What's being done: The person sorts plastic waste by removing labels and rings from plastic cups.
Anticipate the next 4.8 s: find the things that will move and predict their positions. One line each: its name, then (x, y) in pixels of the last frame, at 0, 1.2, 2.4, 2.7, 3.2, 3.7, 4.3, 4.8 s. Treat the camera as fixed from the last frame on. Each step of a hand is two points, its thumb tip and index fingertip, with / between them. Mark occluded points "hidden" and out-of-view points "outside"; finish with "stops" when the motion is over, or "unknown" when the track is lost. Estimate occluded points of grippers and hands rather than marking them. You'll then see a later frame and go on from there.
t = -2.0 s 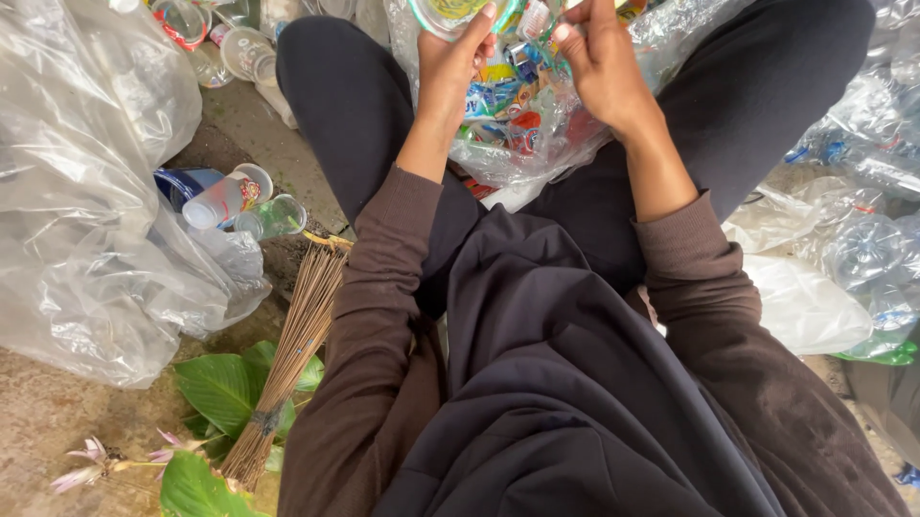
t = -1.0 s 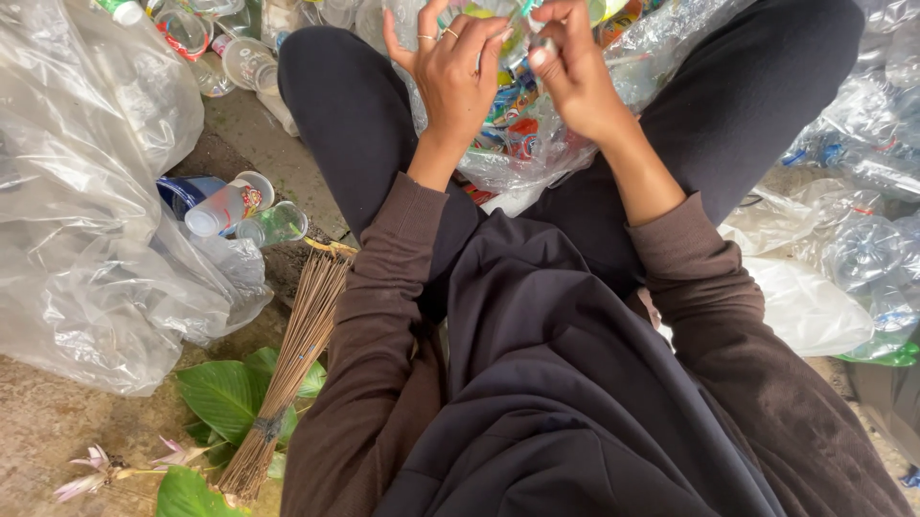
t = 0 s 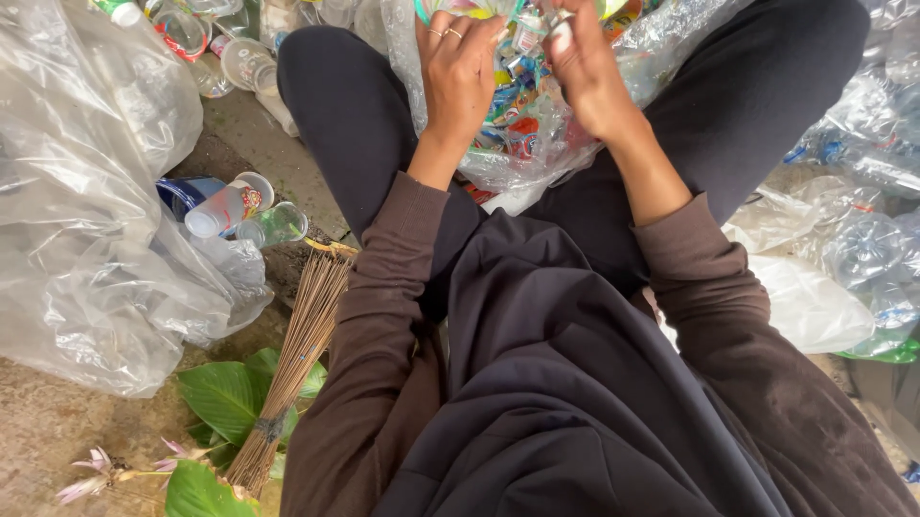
clear plastic cup with green rim and yellow print: (469, 9) (479, 24) (484, 25) (477, 29) (474, 22) (474, 19) stops
red, white and blue utility knife: (562, 34) (550, 53) (576, 48) (553, 60) (538, 48) (541, 40) (576, 68) (582, 67)
left hand: (495, 34)/(504, 19) (511, 41)/(504, 38) (513, 34)/(511, 27) (503, 37)/(500, 30) (502, 43)/(503, 36) (500, 43)/(500, 35) (504, 38)/(506, 23) (495, 38)/(503, 30)
right hand: (557, 35)/outside (547, 67)/outside (566, 31)/(563, 23) (529, 66)/(539, 4) (522, 50)/(528, 6) (523, 50)/outside (571, 11)/(550, 16) (528, 62)/(533, 18)

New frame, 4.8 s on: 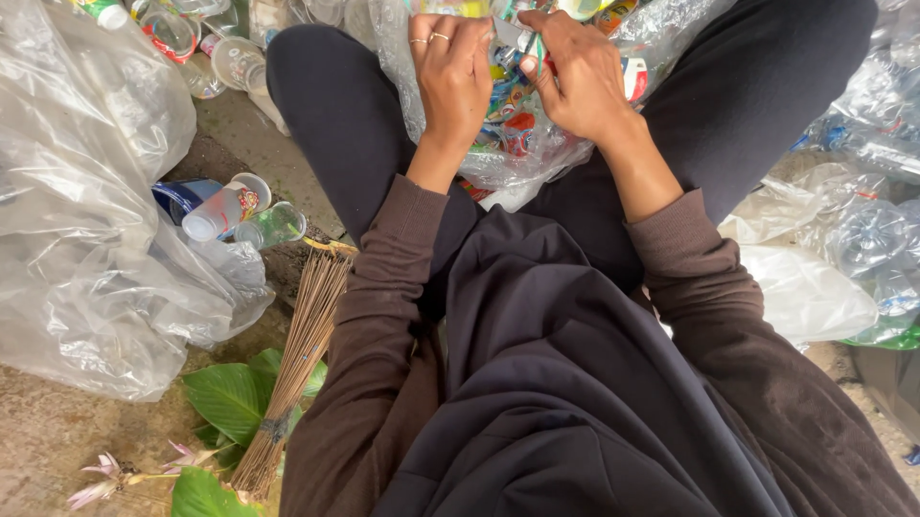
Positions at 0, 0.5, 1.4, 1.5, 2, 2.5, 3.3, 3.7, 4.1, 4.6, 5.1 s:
clear plastic cup with green rim and yellow print: (460, 10) (458, 14) (481, 12) (501, 21) (462, 8) (466, 13) (466, 12) (469, 13) (473, 2) outside outside
red, white and blue utility knife: (575, 60) (569, 65) (585, 62) (586, 62) (534, 34) (568, 48) (561, 58) (578, 48) (641, 16) (532, 47) (545, 87)
left hand: (485, 33)/(493, 25) (487, 23)/(487, 27) (492, 48)/(501, 41) (503, 49)/(510, 44) (494, 26)/(494, 0) (493, 27)/(499, 18) (492, 30)/(489, 28) (487, 41)/(497, 32) (477, 60)/(478, 59) (483, 46)/(477, 40) (499, 55)/(480, 39)
right hand: (519, 57)/(523, 11) (517, 44)/(530, 17) outside/(574, 21) (562, 4)/(564, 19) (517, 40)/(528, 22) (524, 37)/(540, 4) (519, 48)/(534, 23) (520, 40)/(540, 11) outside (512, 51)/outside (532, 31)/(510, 1)

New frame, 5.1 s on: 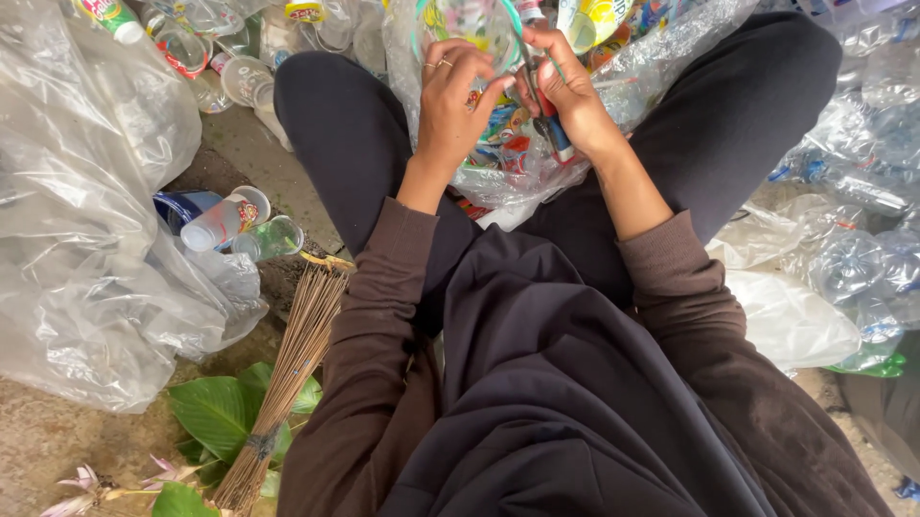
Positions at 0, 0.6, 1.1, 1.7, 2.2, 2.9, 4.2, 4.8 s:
red, white and blue utility knife: (549, 115) (525, 81) (555, 91) (536, 77) (548, 86) (552, 89) (557, 84) (561, 93)
left hand: (507, 83)/(490, 68) (491, 70)/(488, 54) (486, 66)/(488, 56) (485, 68)/(494, 45) (489, 65)/(491, 57) (488, 76)/(492, 69) (481, 79)/(491, 76) (495, 75)/(493, 65)
right hand: (539, 64)/(519, 35) (513, 84)/(510, 40) (500, 81)/(511, 32) (528, 72)/(530, 18) (508, 71)/(526, 31) (511, 85)/(523, 59) (505, 76)/(521, 54) (519, 82)/(532, 60)

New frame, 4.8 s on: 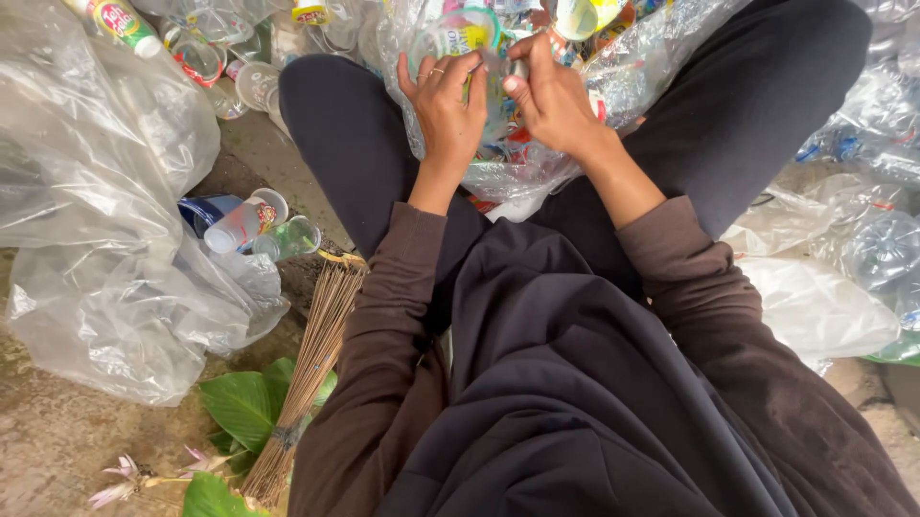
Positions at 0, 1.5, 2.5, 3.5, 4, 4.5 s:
red, white and blue utility knife: (549, 83) (554, 32) (561, 85) (558, 14) (552, 89) (568, 83)
left hand: (483, 69)/(479, 59) (476, 78)/(488, 69) (478, 78)/(475, 84) (472, 75)/(480, 69) (473, 71)/(482, 66) (477, 77)/(485, 74)
right hand: (506, 75)/(519, 51) (547, 28)/(540, 30) (520, 79)/(530, 39) (549, 20)/(545, 23) (508, 84)/(522, 56) (518, 82)/(538, 54)

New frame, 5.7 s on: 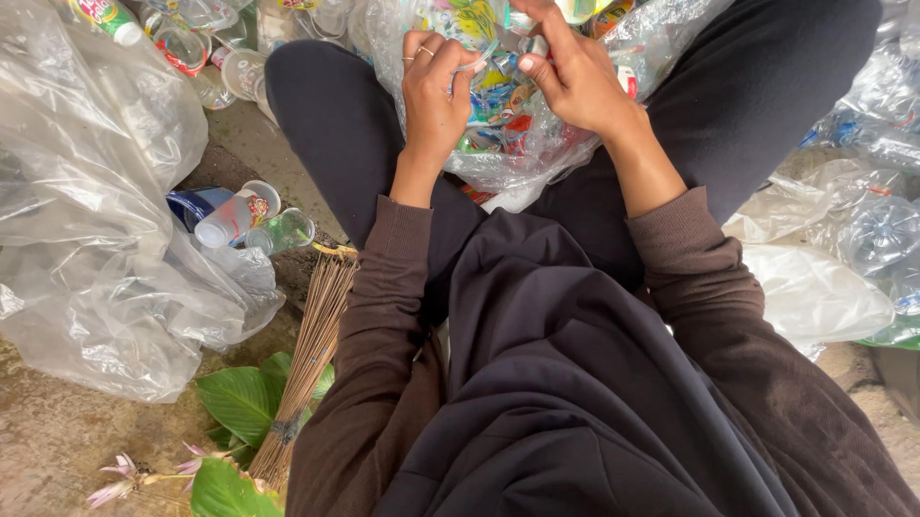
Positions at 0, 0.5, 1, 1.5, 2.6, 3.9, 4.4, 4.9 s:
clear plastic cup with green rim and yellow print: (463, 22) (464, 27) (485, 24) (460, 18) (453, 25) (472, 17) (433, 12) (439, 21)
red, white and blue utility knife: (566, 60) (568, 65) (570, 69) (530, 84) (601, 26) (536, 65) (510, 63) (510, 55)
left hand: (473, 69)/(474, 63) (473, 74)/(475, 69) (491, 55)/(477, 31) (459, 33)/(474, 32) (470, 50)/(470, 46) (484, 38)/(483, 48) (445, 28)/(456, 45) (456, 38)/(461, 59)
right hand: (519, 60)/(521, 3) outside/(575, 5) (536, 15)/(552, 19) (490, 55)/(503, 43) (536, 14)/(561, 12) (500, 31)/(505, 33) (497, 50)/(491, 49) (498, 53)/(499, 49)

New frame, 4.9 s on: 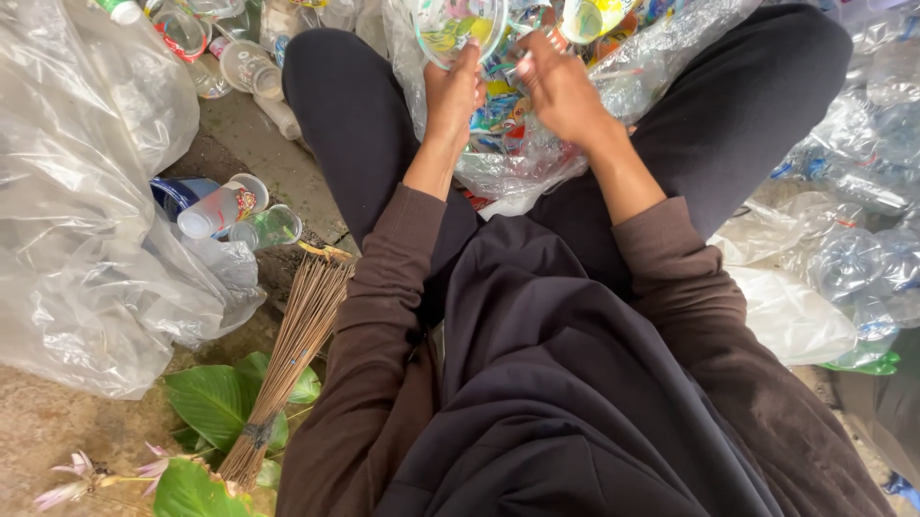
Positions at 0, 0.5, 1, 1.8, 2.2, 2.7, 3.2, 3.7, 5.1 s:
clear plastic cup with green rim and yellow print: (460, 26) (468, 26) (486, 34) (465, 27) (467, 28) (464, 29) (469, 24) (486, 34) (476, 22)
red, white and blue utility knife: (529, 66) (534, 51) (554, 83) (529, 58) (559, 83) (576, 68) (588, 51) (563, 78) (558, 75)
left hand: (475, 45)/(478, 66) (482, 50)/(482, 67) (503, 53)/(509, 79) (487, 45)/(494, 67) (485, 46)/(487, 62) (485, 48)/(485, 61) (492, 50)/(489, 64) (497, 53)/(496, 82) (500, 43)/(498, 34)
right hand: (520, 63)/(517, 59) (530, 46)/(539, 32) (530, 40)/(538, 42) (515, 58)/(524, 69) (508, 80)/(533, 55) (511, 66)/(543, 37) (519, 51)/(554, 23) (526, 47)/(536, 50) (503, 67)/(525, 51)

